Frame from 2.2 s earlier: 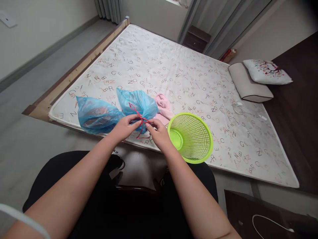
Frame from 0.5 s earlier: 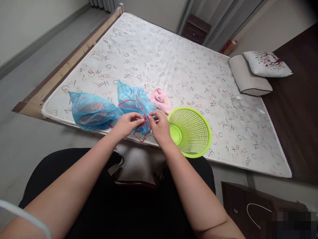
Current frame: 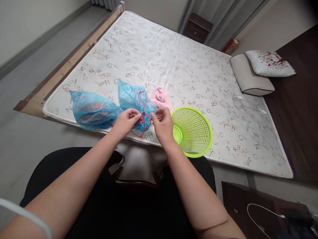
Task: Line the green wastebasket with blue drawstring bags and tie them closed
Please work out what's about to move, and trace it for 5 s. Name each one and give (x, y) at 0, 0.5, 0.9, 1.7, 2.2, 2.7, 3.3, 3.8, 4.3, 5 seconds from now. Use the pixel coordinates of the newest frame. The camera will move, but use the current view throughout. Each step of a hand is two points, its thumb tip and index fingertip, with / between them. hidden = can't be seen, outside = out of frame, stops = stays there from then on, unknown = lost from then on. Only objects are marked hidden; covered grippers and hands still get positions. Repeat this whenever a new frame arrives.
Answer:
blue drawstring bag: (134, 101) (133, 101) (134, 102) (136, 102) (138, 101) (137, 101) (135, 102) (133, 105) (137, 108) (136, 104)
left hand: (144, 115)/(140, 116) (147, 121)/(144, 117) (134, 113)/(131, 111) (135, 111)/(130, 107) (129, 110)/(126, 106) (145, 121)/(142, 111) (121, 104)/(118, 107) unknown
right hand: (151, 114)/(154, 113) (144, 119)/(145, 120) (157, 113)/(158, 115) (159, 108)/(158, 114) (189, 105)/(187, 105) (160, 110)/(152, 100) (181, 101)/(166, 97) (155, 119)/(155, 126) (146, 117)/(147, 108) (146, 116)/(145, 109)

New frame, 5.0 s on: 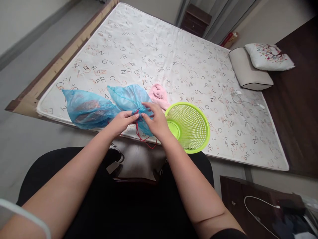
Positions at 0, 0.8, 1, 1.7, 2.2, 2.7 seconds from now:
left hand: (141, 115)/(142, 117) (141, 116)/(139, 117) (139, 114)/(139, 114) (136, 115)/(136, 113) (137, 113)/(132, 113) (135, 109)/(141, 119)
right hand: (143, 113)/(142, 106) (138, 114)/(140, 116) (143, 111)/(145, 113) (133, 131)/(134, 123) (135, 119)/(140, 117) (136, 116)/(141, 113)

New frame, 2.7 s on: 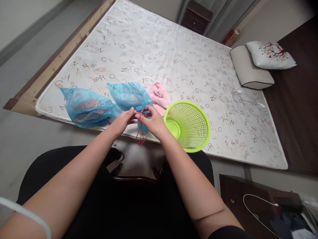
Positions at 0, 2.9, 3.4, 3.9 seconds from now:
blue drawstring bag: (131, 98) (144, 101) (145, 101) (137, 99)
right hand: (136, 115)/(141, 112) (149, 101)/(147, 105) (149, 104)/(147, 105) (148, 104)/(147, 107)

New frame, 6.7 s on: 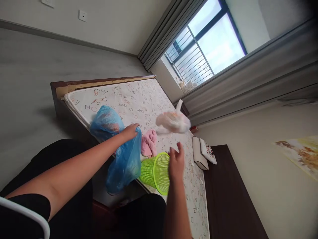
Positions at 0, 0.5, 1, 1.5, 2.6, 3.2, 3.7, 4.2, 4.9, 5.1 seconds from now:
blue drawstring bag: (127, 161) (119, 153) (135, 133) (139, 123) stops
blue drawstring bag: (107, 123) (107, 123) (107, 123) (120, 118) (142, 152) (133, 153) (133, 150) (137, 148) (132, 150) (131, 150)
small filled plastic bag with red and blue contents: (174, 121) (144, 108) stops
left hand: (136, 132)/(140, 126) (144, 142)/(150, 132) (122, 107)/(124, 108) (127, 111)/(130, 108) (147, 134)/(148, 141) (147, 143)/(149, 139) (147, 132)/(146, 131) (139, 124)/(141, 121) (140, 121)/(143, 115) (140, 122)/(144, 115)
right hand: (172, 148)/(177, 142) (146, 143)/(147, 141) (137, 133)/(145, 126) (131, 119)/(131, 117) (160, 139)/(162, 137) (152, 141)/(149, 138) (152, 148)/(155, 136) (160, 151)/(160, 149) (145, 147)/(145, 143) (146, 149)/(145, 147)

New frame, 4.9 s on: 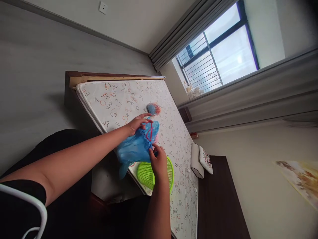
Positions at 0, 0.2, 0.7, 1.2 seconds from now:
left hand: (149, 122)/(152, 116) (149, 123)/(153, 116) (145, 120)/(141, 107) (150, 125)/(152, 115)
right hand: (150, 149)/(150, 145) (152, 151)/(151, 149) (162, 159)/(162, 157) (143, 160)/(139, 156)

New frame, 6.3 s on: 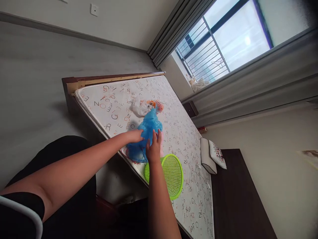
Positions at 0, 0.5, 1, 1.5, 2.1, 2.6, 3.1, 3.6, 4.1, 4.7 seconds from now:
blue drawstring bag: (156, 124) (156, 124) (156, 124) (156, 124) (156, 124) (156, 124) (156, 124) (156, 124) (149, 134) (148, 152)
blue drawstring bag: (144, 136) (141, 134) (138, 133) (139, 131) (139, 129) (139, 129) (139, 129) (139, 123) (129, 124) (129, 124)
right hand: (150, 140)/(153, 130) (131, 175)/(131, 174) (131, 179)/(134, 175) (136, 169)/(136, 168) (127, 171)/(130, 167) (130, 181)/(131, 175) (126, 180)/(127, 174) (135, 167)/(135, 164) (147, 150)/(144, 146) (167, 169)/(165, 165)

